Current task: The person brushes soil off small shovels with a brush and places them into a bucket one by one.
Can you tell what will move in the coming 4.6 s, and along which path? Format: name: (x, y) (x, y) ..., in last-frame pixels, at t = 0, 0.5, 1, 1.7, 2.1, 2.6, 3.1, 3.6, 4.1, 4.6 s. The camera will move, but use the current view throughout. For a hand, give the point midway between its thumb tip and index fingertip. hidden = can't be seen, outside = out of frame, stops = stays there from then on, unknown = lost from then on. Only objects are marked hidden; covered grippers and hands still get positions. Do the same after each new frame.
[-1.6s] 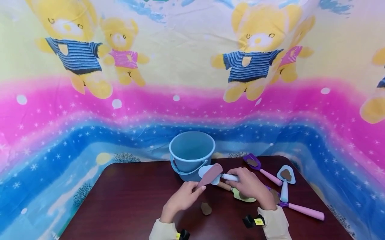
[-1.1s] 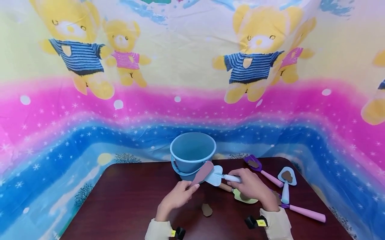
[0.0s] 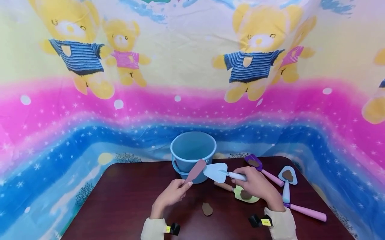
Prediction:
pink brush: (195, 173) (204, 173) (209, 175) (201, 174) (197, 173) (195, 175) (196, 176) (200, 180) stops
light blue shovel: (226, 173) (225, 174) (223, 176) (225, 175) (227, 174) (229, 162) (213, 145) (203, 145) (200, 150) (199, 154)
left hand: (191, 190) (198, 191) (204, 193) (197, 191) (192, 190) (188, 192) (189, 193) (192, 196) stops
right hand: (234, 182) (232, 182) (231, 182) (233, 182) (234, 181) (235, 169) (220, 149) (209, 148) (203, 152) (201, 154)

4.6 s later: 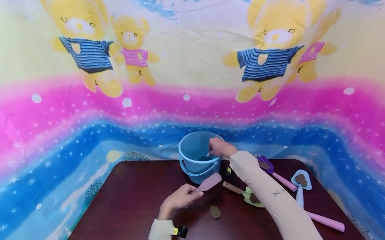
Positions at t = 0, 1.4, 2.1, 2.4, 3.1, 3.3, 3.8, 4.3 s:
purple shovel with pink handle: (274, 173) (274, 173) (274, 173) (273, 174) (273, 173) (274, 172) (273, 167) (251, 181)
flat brown soil piece: (265, 166) (265, 166) (265, 166) (265, 166) (263, 165) (264, 165) (261, 161) (237, 177)
right hand: (210, 155) (215, 140) (270, 158) (279, 175) (281, 178) (280, 177) (279, 174) (258, 186)

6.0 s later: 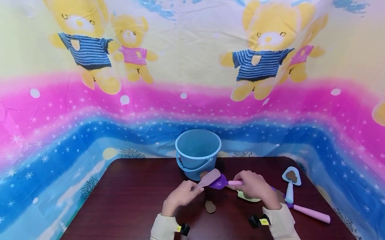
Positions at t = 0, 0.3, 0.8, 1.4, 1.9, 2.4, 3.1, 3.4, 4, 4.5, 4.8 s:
pink brush: (208, 180) (205, 178) (204, 178) (201, 176) (214, 178) (220, 181) (216, 180) (214, 179) (212, 179) (210, 179) (208, 177)
purple shovel with pink handle: (227, 183) (230, 182) (233, 183) (236, 183) (233, 183) (231, 183) (233, 184) (234, 183) (236, 183) (238, 182) (239, 180)
flat brown soil piece: (204, 175) (205, 177) (207, 180) (209, 184) stops
left hand: (202, 195) (199, 193) (198, 193) (196, 192) (209, 194) (213, 198) (209, 196) (207, 195) (205, 195) (204, 194) (203, 192)
right hand: (233, 188) (237, 188) (241, 188) (245, 188) (240, 188) (238, 189) (240, 188) (242, 188) (244, 188) stops

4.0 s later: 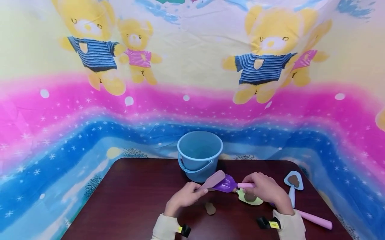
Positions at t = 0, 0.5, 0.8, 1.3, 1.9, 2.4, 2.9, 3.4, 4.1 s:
pink brush: (212, 181) (211, 180) (209, 178) (205, 176) (215, 176) (220, 180) (212, 177) (208, 173) (203, 168)
purple shovel with pink handle: (236, 185) (238, 184) (239, 183) (240, 180) (235, 181) (231, 181) (234, 181) (239, 180) (236, 177)
left hand: (206, 196) (205, 195) (204, 194) (200, 191) (210, 192) (214, 196) (208, 192) (202, 189) (199, 184)
right hand: (244, 190) (245, 189) (246, 188) (248, 186) (242, 185) (238, 185) (241, 185) (245, 184) (244, 182)

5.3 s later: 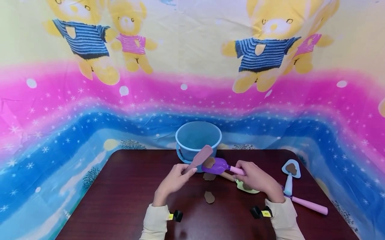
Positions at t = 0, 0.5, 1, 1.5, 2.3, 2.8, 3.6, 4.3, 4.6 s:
pink brush: (200, 157) (214, 164) (216, 167) (211, 167) (207, 166) (204, 163) (221, 169) (215, 169) (213, 170)
purple shovel with pink handle: (229, 169) (228, 170) (230, 169) (233, 169) (236, 170) stops
flat brown soil piece: (209, 163) (206, 162) (209, 161) (211, 160) (217, 168) (217, 165) (215, 163) stops
left hand: (195, 175) (209, 180) (211, 183) (205, 182) (201, 182) (198, 179) (215, 185) (210, 184) (207, 185)
right hand: (236, 176) (234, 177) (237, 175) (240, 175) stops

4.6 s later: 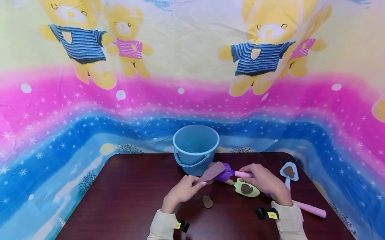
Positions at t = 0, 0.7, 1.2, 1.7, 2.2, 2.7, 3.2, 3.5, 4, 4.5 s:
pink brush: (211, 173) (206, 172) (202, 171) (202, 166) (217, 170) (216, 171) (211, 170) (209, 169) (203, 169) (201, 167)
flat brown soil piece: (212, 165) (215, 172) (216, 170) (213, 168) (209, 166) (212, 166) (210, 165) (212, 172) (215, 185) (219, 200)
left hand: (205, 188) (200, 188) (196, 187) (195, 184) (211, 189) (211, 188) (206, 187) (202, 186) (196, 184) (195, 185)

